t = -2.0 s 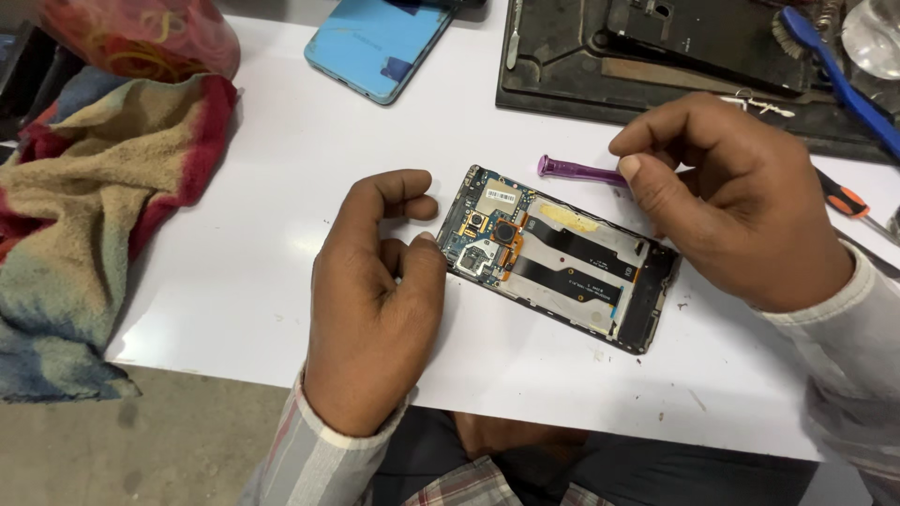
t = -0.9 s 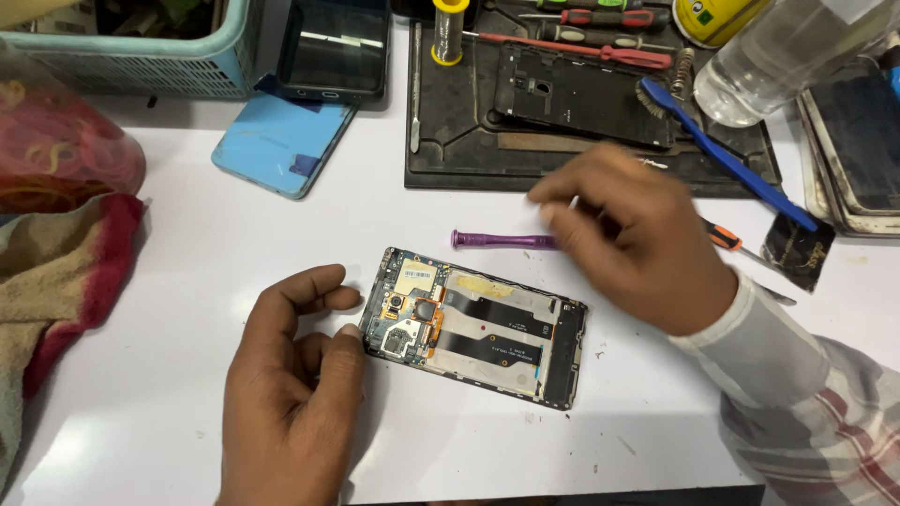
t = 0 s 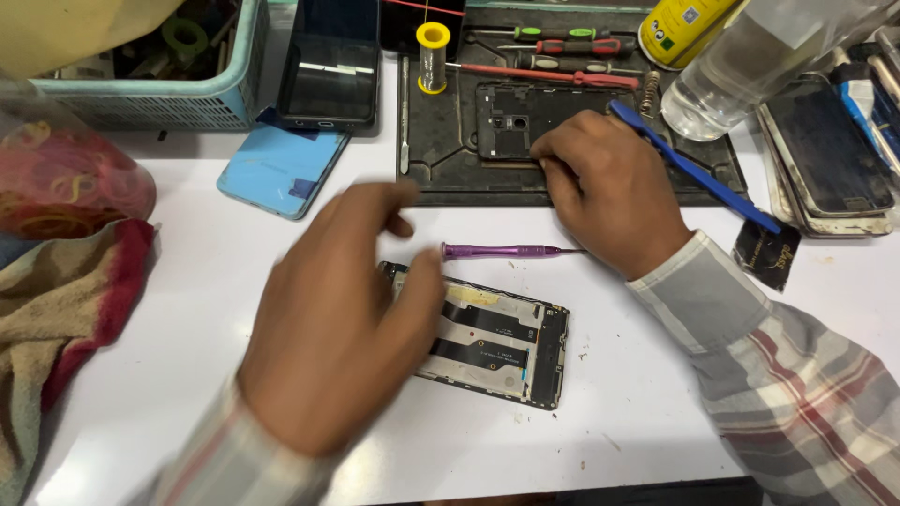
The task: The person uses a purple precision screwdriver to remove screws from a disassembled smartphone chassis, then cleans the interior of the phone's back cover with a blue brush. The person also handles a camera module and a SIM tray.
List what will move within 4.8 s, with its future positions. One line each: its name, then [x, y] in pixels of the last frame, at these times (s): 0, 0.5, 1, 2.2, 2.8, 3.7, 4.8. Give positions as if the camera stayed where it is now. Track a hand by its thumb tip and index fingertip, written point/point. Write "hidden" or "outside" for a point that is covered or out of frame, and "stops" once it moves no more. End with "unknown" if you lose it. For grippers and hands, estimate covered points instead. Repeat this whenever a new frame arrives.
black phone back cover: [541, 115] [526, 117] [415, 126] [418, 83] [436, 165] [447, 160] [328, 149]
blue toothbrush: [692, 169] [692, 169] [573, 184] [641, 103] [605, 171] [612, 138] [592, 142]
left hand: [423, 263]/[399, 211] [458, 115]/[443, 121] [314, 106]/[329, 89] [280, 75]/[294, 55] [470, 266]/[434, 61] [444, 247]/[407, 101] [319, 107]/[356, 77]
right hand: [550, 163]/[543, 154] [549, 157]/[543, 150] [599, 146]/[596, 139] [631, 127]/[634, 113] [562, 194]/[573, 230] [611, 162]/[592, 160] [601, 175]/[588, 163]

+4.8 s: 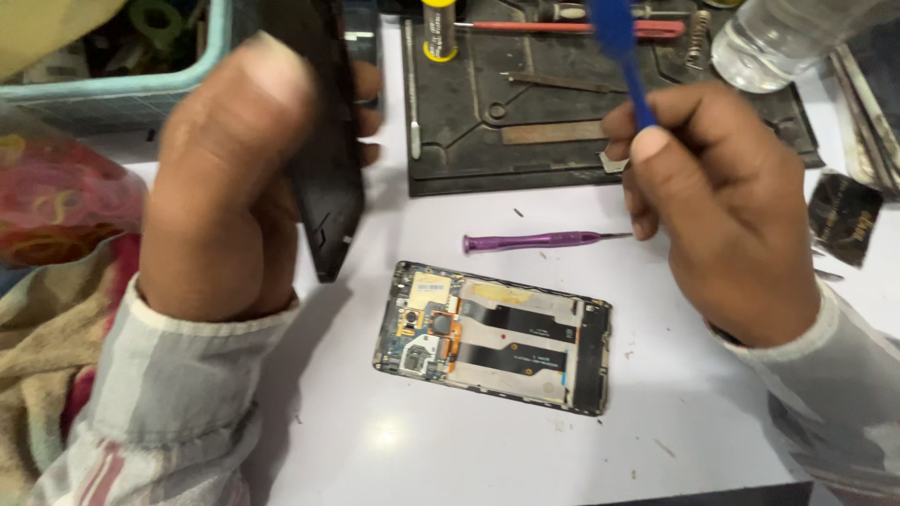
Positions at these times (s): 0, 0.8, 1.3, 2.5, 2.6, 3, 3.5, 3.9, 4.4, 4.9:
black phone back cover: [326, 141] [340, 97] [325, 97] [306, 103] [306, 106] [318, 108] [368, 97] [430, 131] [439, 159] [434, 180]
blue toothbrush: [640, 105] [495, 246] [494, 244] [483, 277] [463, 303] [478, 279] [521, 213] [585, 138] [602, 122] [652, 89]
left hand: [308, 94]/[351, 49] [213, 36]/[373, 39] [170, 30]/[351, 13] [144, 96]/[340, 47] [147, 96]/[346, 47] [170, 68]/[365, 42] [262, 49]/[400, 57] [362, 77]/[467, 131] [389, 94]/[475, 144] [401, 121]/[475, 182]
right hand: [650, 145]/[631, 130] [525, 273]/[505, 247] [526, 279]/[509, 247] [501, 300]/[484, 274] [485, 326]/[469, 299] [507, 308]/[484, 281] [557, 235]/[543, 210] [607, 157]/[601, 129] [644, 128]/[619, 103] [700, 85]/[668, 74]

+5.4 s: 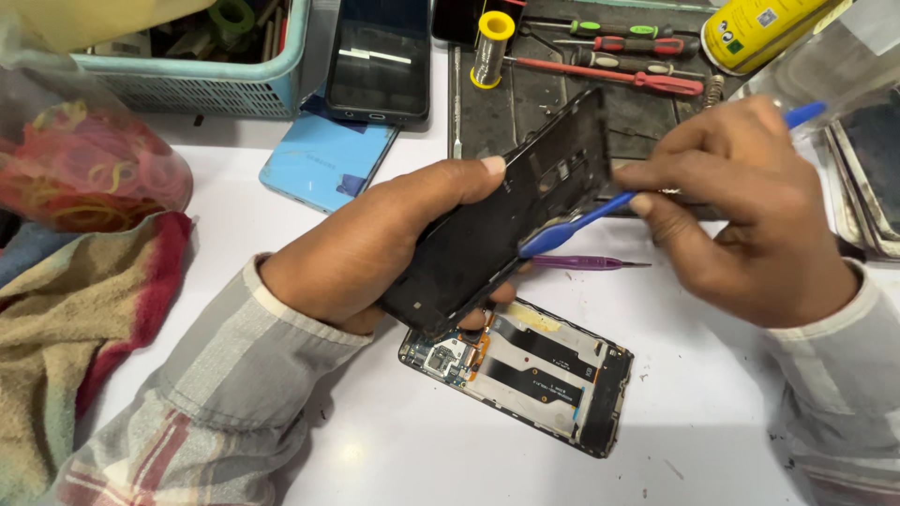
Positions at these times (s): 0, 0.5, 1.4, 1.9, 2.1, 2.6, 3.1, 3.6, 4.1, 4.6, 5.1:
black phone back cover: [495, 218] [503, 220] [513, 207] [514, 207] [504, 201] [455, 121] [432, 121] [414, 118] [428, 109] [433, 84] [411, 60]
blue toothbrush: [622, 200] [604, 214] [682, 165] [688, 158] [670, 163] [564, 218] [550, 227] [575, 204] [574, 206] [660, 145] [598, 187]
left hand: [491, 163]/[528, 218] [501, 160]/[543, 223] [494, 150]/[538, 200] [491, 155]/[537, 206] [487, 144]/[531, 207] [377, 39]/[502, 76] [278, 68]/[468, 73] [264, 72]/[443, 51] [353, 54]/[462, 56] [414, 113]/[427, 102] [397, 109]/[411, 96]
right hand: [660, 196]/[644, 170] [626, 228]/[640, 202] [708, 163]/[730, 143] [697, 157]/[721, 143] [694, 172]/[714, 159] [577, 230]/[587, 209] [565, 236]/[580, 220] [583, 217]/[595, 196] [584, 214]/[610, 199] [668, 147]/[698, 144] [606, 194]/[627, 185]

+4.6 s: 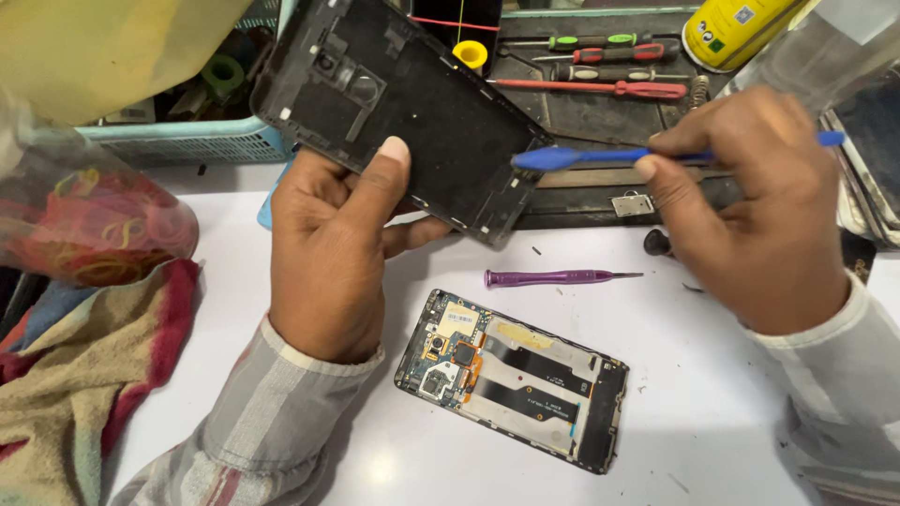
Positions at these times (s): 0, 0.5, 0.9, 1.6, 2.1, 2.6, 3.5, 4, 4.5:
black phone back cover: [408, 119] [384, 100] [473, 126] [480, 176] [492, 174] [472, 151] [489, 145] [494, 160] [488, 177]
blue toothbrush: [640, 155] [581, 201] [580, 191] [622, 183] [607, 202] [636, 166] [625, 178] [618, 183] [604, 191]
left hand: [391, 149]/[405, 136] [375, 147]/[388, 132] [371, 144]/[441, 136] [351, 118]/[465, 140] [380, 149]/[479, 147] [349, 140]/[458, 143] [367, 155]/[469, 141] [380, 159]/[469, 151] [378, 148]/[467, 160]
right hand: [648, 156]/[677, 151] [589, 207]/[610, 197] [591, 197]/[612, 183] [633, 193]/[643, 167] [593, 220]/[608, 189] [652, 169]/[656, 150] [640, 180]/[641, 164] [639, 190]/[641, 170] [632, 196]/[633, 180]

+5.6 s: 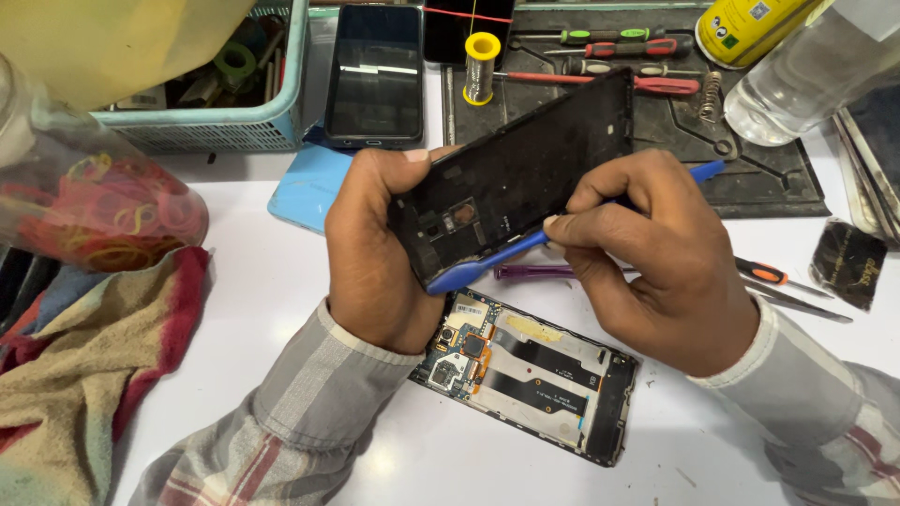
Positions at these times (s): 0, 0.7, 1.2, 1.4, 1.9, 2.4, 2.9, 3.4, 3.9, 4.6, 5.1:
black phone back cover: [509, 176] [548, 167] [529, 125] [513, 119] [452, 107] [406, 104] [390, 102] [468, 117] [513, 139] [472, 124] [447, 117]
blue toothbrush: [541, 236] [617, 193] [650, 162] [638, 161] [587, 202] [603, 190] [617, 184] [587, 197] [634, 153] [628, 180] [545, 245]
left hand: [407, 155]/[482, 149] [452, 216]/[541, 155] [438, 140]/[541, 156] [397, 109]/[533, 136] [401, 136]/[509, 113] [385, 144]/[483, 103] [314, 113]/[456, 88] [364, 120]/[516, 127] [414, 124]/[553, 151] [377, 107]/[508, 114] [349, 126]/[492, 113]
right hand: [562, 243]/[560, 231] [628, 194]/[637, 173] [667, 162]/[683, 142] [650, 162]/[664, 142] [599, 208]/[607, 191] [621, 198]/[627, 177] [627, 193]/[632, 173] [607, 200]/[620, 176] [640, 161]/[657, 147] [643, 189]/[657, 175] [561, 261]/[565, 239]

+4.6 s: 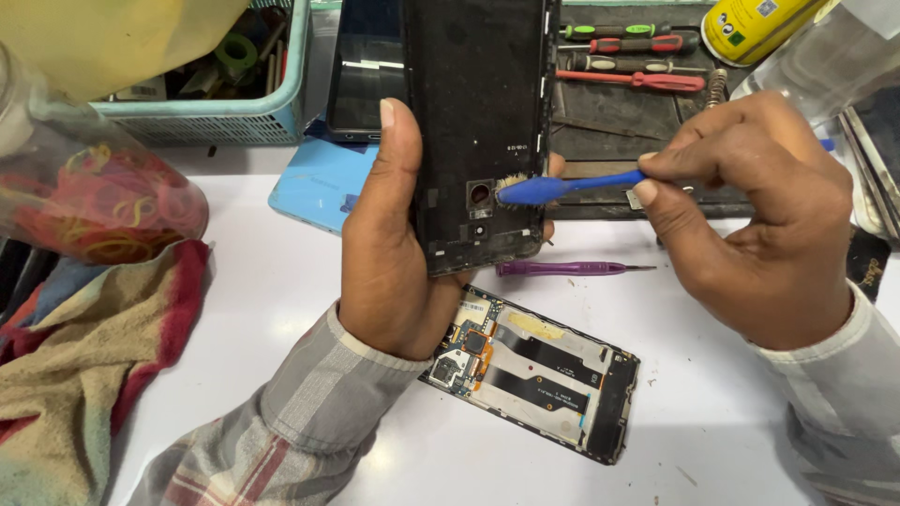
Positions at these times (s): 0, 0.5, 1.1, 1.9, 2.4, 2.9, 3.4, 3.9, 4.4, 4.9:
black phone back cover: [478, 119] [453, 112] [447, 113] [447, 115] [528, 153] [499, 146] [537, 200] [409, 130] [483, 181] [435, 159]
blue toothbrush: [633, 179] [549, 243] [553, 242] [613, 199] [732, 96] [648, 183] [783, 163] [667, 273] [656, 154] [600, 216]
left hand: [382, 101]/[514, 110] [353, 120]/[498, 109] [351, 122]/[479, 101] [359, 98]/[475, 96] [471, 155]/[539, 190] [429, 151]/[499, 181] [449, 122]/[521, 208] [490, 168]/[495, 83] [412, 102]/[548, 171] [333, 81]/[517, 116]
right hand: [648, 187]/[663, 173] [565, 259]/[570, 237] [569, 252]/[579, 238] [627, 209]/[636, 194] [762, 141]/[775, 125] [645, 194]/[666, 165] [661, 161]/[660, 172] [567, 269]/[575, 268] [679, 151]/[711, 145] [611, 220]/[638, 212]

